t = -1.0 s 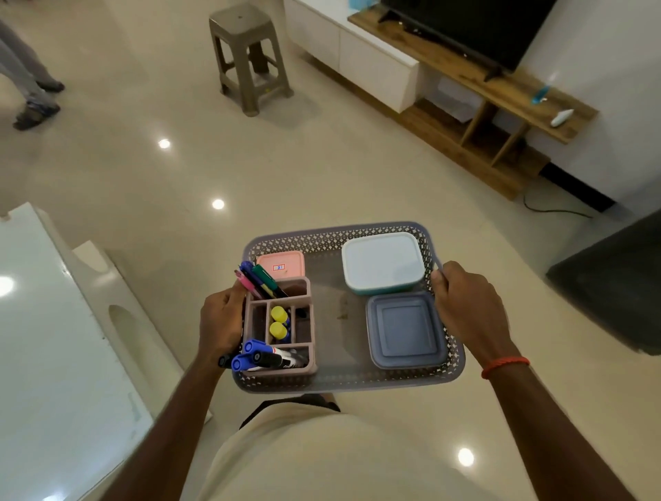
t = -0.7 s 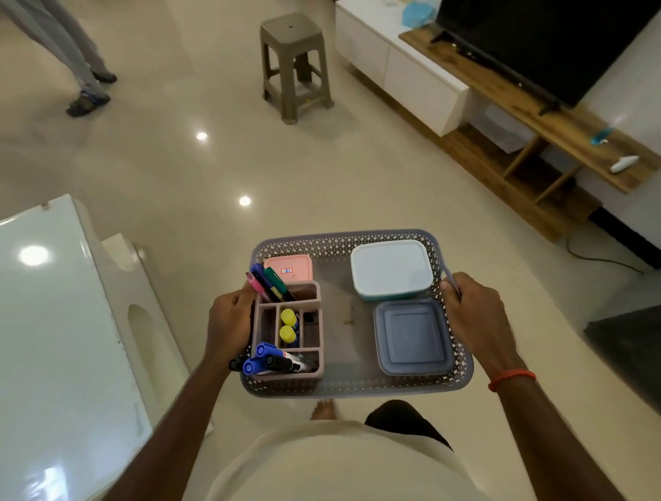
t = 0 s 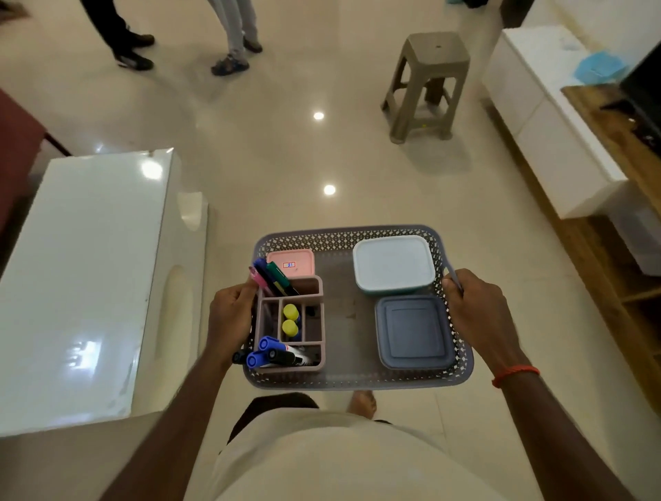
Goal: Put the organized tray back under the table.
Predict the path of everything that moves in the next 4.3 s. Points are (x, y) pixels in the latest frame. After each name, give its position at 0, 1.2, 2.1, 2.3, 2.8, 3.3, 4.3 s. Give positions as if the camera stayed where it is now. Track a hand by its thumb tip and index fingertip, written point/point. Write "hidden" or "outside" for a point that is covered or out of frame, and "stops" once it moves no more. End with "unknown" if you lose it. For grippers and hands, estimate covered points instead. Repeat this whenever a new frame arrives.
grey perforated plastic tray with containers and pens: (356, 307) (270, 197) (247, 200) (235, 205) (194, 232) (172, 245) (205, 318)
left hand: (255, 274)/(263, 305) (184, 235)/(209, 244) (196, 273)/(228, 272) (187, 280)/(218, 278) (155, 314)/(183, 309) (147, 318)/(175, 310) (196, 364)/(201, 363)
right hand: (449, 275)/(452, 290) (310, 142)/(317, 147) (248, 143)/(249, 143) (234, 147)/(240, 148) (191, 170)/(193, 173) (177, 199)/(164, 196) (216, 281)/(205, 281)

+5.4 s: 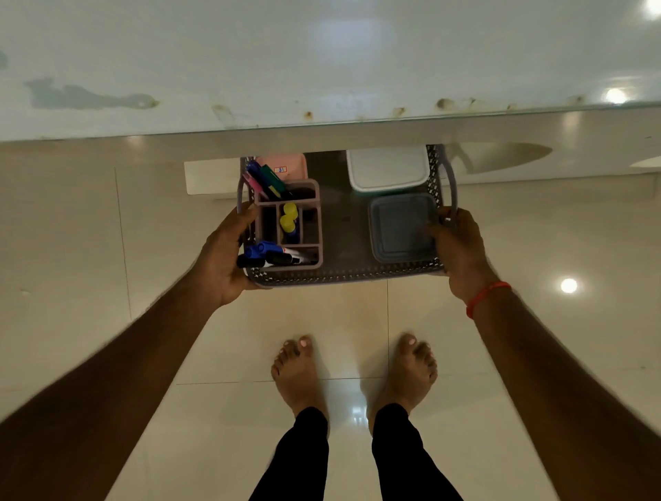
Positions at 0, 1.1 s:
grey perforated plastic tray with containers and pens: (344, 212) (321, 156)
right hand: (428, 219)/(435, 211) (396, 141)/(401, 131)

